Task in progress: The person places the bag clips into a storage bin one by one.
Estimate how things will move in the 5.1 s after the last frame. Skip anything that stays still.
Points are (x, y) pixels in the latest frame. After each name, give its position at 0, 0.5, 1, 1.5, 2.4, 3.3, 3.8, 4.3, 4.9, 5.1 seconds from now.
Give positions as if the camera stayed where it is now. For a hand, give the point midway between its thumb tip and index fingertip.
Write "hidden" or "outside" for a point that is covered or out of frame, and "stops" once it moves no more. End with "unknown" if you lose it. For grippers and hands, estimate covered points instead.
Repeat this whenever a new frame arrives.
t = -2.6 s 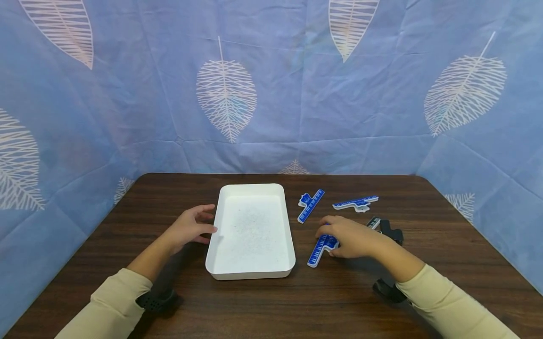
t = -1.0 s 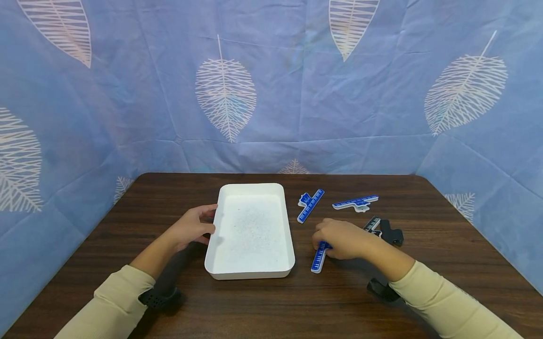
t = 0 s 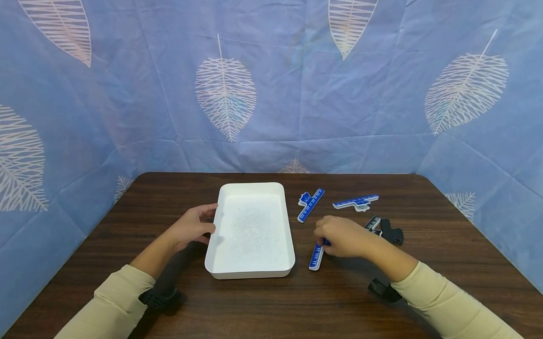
blue and white bag clip: (321, 246) (322, 243) (324, 239) (322, 233) (310, 225) (291, 225) (281, 222) (271, 217) (261, 215) (258, 213)
right hand: (328, 248) (330, 247) (332, 243) (331, 235) (320, 227) (302, 225) (292, 223) (283, 217) (274, 212) (270, 210)

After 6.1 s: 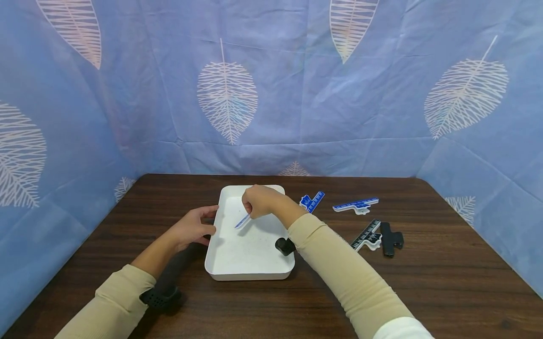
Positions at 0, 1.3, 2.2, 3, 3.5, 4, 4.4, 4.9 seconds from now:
right hand: (259, 213) (260, 214) (256, 214) (255, 218) (257, 224) (261, 229) (273, 232) (291, 234)

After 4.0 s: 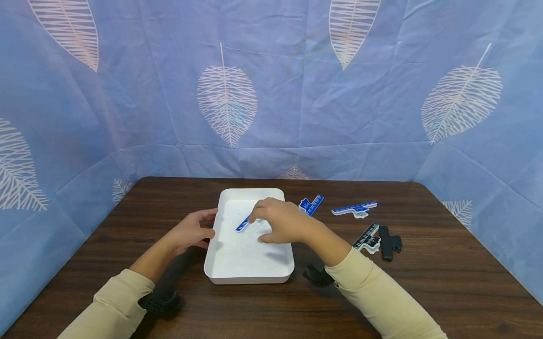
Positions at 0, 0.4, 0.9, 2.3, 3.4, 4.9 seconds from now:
right hand: (261, 233) (272, 235) (291, 237) (333, 235) (360, 240) (365, 249)

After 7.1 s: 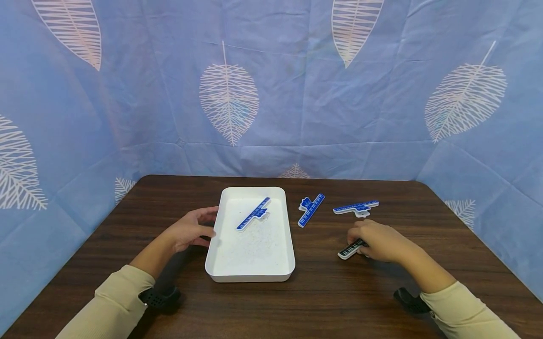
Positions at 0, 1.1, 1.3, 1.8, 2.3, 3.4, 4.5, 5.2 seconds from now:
black and white bag clip: (359, 243) (351, 238) (349, 236) (341, 232) (332, 225) (309, 223) (278, 220) (266, 225)
right hand: (361, 249) (353, 244) (351, 243) (345, 240) (334, 233) (312, 230) (283, 229) (271, 232)

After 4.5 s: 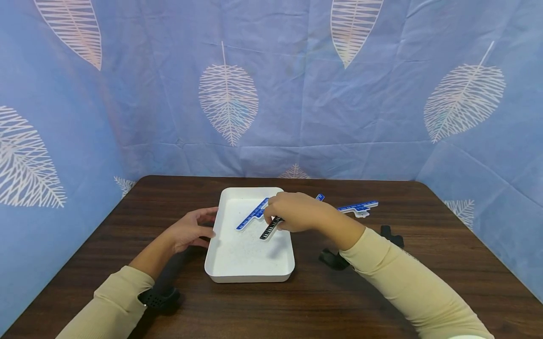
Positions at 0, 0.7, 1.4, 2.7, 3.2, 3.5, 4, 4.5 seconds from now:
black and white bag clip: (277, 220) (265, 224) (257, 231) stops
right hand: (282, 229) (271, 231) (263, 235) (263, 239) (260, 235) (261, 233) (265, 229) (274, 224)

